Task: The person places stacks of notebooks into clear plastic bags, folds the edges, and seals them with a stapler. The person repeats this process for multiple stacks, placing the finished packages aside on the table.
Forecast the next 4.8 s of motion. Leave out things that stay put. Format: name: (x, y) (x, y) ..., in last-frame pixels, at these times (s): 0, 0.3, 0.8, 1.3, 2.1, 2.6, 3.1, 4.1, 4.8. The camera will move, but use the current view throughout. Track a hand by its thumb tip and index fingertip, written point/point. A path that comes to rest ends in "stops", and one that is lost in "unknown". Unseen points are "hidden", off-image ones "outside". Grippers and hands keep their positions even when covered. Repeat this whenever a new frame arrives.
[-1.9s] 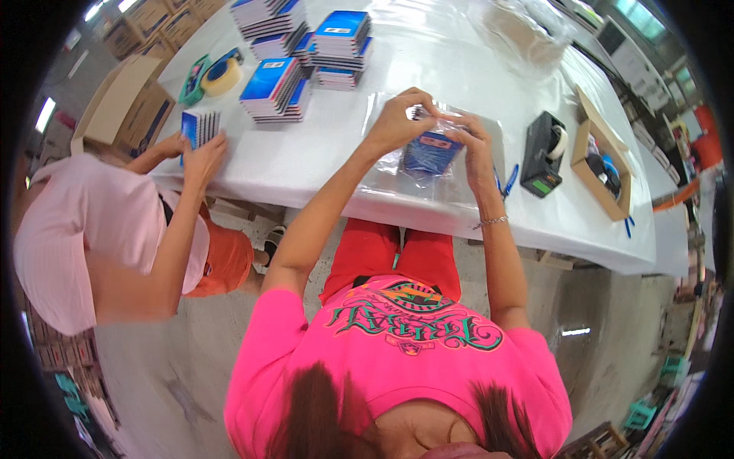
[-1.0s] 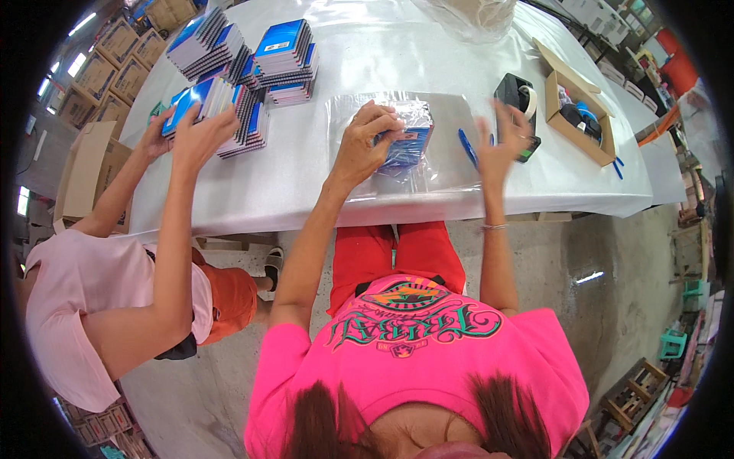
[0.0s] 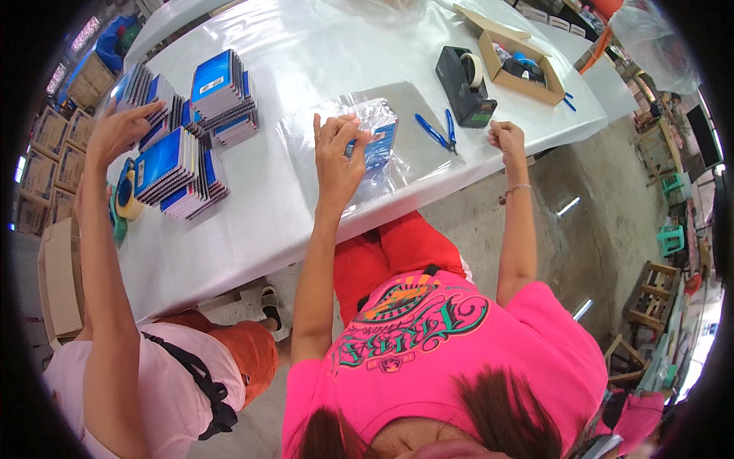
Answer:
plastic-wrapped notebook stack: (374, 134) (372, 136) (371, 136) (370, 137) (361, 99) (371, 139) (365, 137) (368, 147) (370, 143)
piece of clear tape: (491, 126) (438, 137) (367, 131) (366, 135) hidden hidden hidden hidden hidden
left hand: (363, 137)/(365, 136) (362, 139)/(365, 142) (362, 140)/(367, 139) (363, 154)/(366, 115) (356, 125)/(305, 94) (357, 150)/(347, 117) (336, 92)/(321, 69) (362, 135)/(357, 120) (360, 122)/(354, 113)
right hand: (491, 119)/(492, 126) (442, 122)/(441, 129) (370, 126)/(380, 140) (368, 133)/(380, 147) (376, 125)/(373, 91) (396, 133)/(385, 95) (354, 83)/(345, 72) (373, 145)/(368, 118) (370, 113)/(357, 93)

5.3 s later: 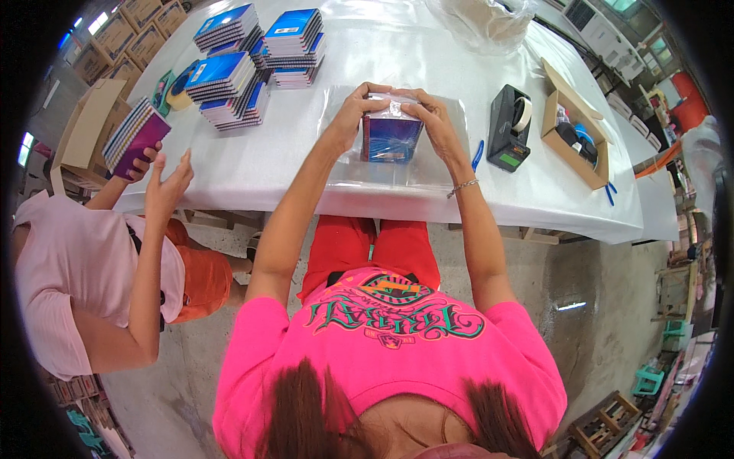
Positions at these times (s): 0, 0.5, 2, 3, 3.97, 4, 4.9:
plastic-wrapped notebook stack: (391, 130) (398, 132) (398, 126) (390, 131) (392, 129) (395, 129) (324, 127)
piece of clear tape: hidden hidden (528, 138) (406, 112) (398, 124) (399, 126) hidden
left hand: (388, 101)/(390, 91) (383, 105)/(384, 100) (392, 124)/(391, 118) (395, 125)/(394, 122) (396, 131)/(404, 108) (395, 132)/(403, 108) (332, 150)/(332, 100)
right hand: (406, 107)/(395, 96) (397, 130)/(398, 103) (532, 139)/(526, 146) (405, 111)/(409, 123) (397, 123)/(421, 135) (397, 125)/(424, 135) (421, 137)/(426, 122)

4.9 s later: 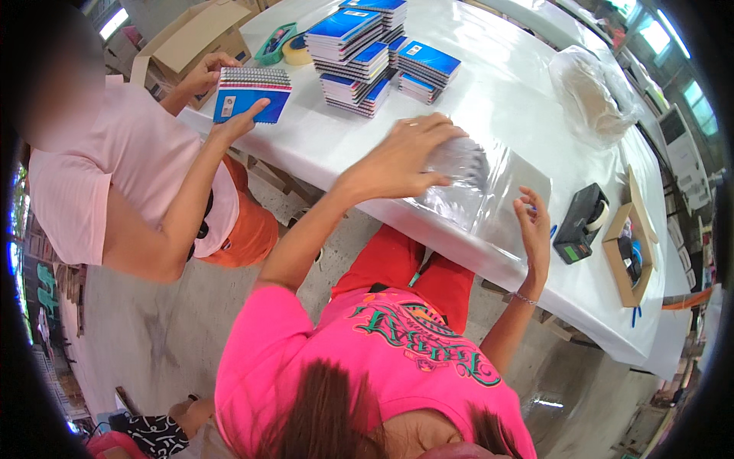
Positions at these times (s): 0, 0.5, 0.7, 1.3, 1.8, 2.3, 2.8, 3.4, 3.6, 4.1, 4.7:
plastic-wrapped notebook stack: (453, 163) (279, 125) (280, 95) (287, 103) stops
blue spiral notebook stack: (428, 63) (428, 63) (428, 63) (437, 65) (509, 163) (496, 191) (495, 190) (491, 182) stops
left hand: (443, 183)/(464, 139) (276, 162)/(278, 139) (275, 139)/(278, 111) (399, 132)/(397, 116) (504, 178)/(490, 138) (485, 212)/(481, 162) (476, 203)/(472, 162) (489, 176)/(478, 175) (488, 175)/(478, 178) (482, 170)/(465, 145) (528, 251)/(523, 245)
right hand: (512, 203)/(520, 190) (461, 139)/(464, 130) (463, 76)/(472, 82) (462, 68)/(459, 78) (500, 195)/(523, 170) (481, 220)/(501, 188) (484, 214)/(510, 186) (495, 192)/(489, 194) (499, 189)/(490, 189) (509, 192)/(511, 193) (537, 242)/(542, 243)

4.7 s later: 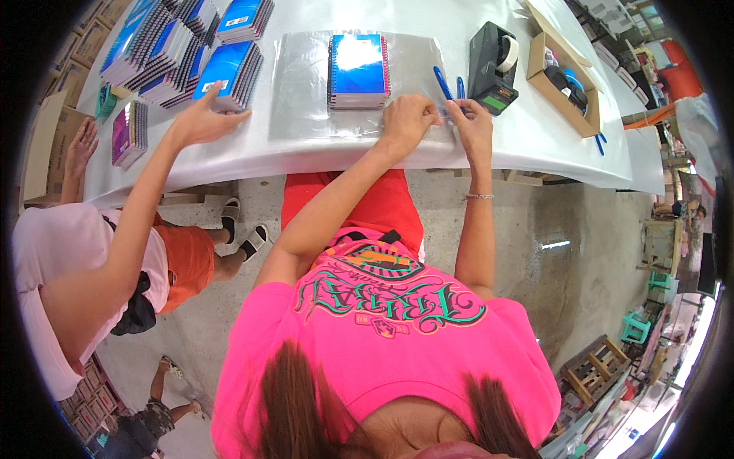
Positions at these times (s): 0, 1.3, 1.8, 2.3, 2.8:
left hand: (440, 119)/(433, 114) (374, 121)/(398, 129) (283, 101)/(255, 100) (336, 110)/(320, 97) (327, 101)/(306, 98)
right hand: (447, 104)/(455, 103) (439, 102)/(451, 82) (439, 109)/(448, 82) (374, 112)/(391, 93) (394, 100)/(409, 87)

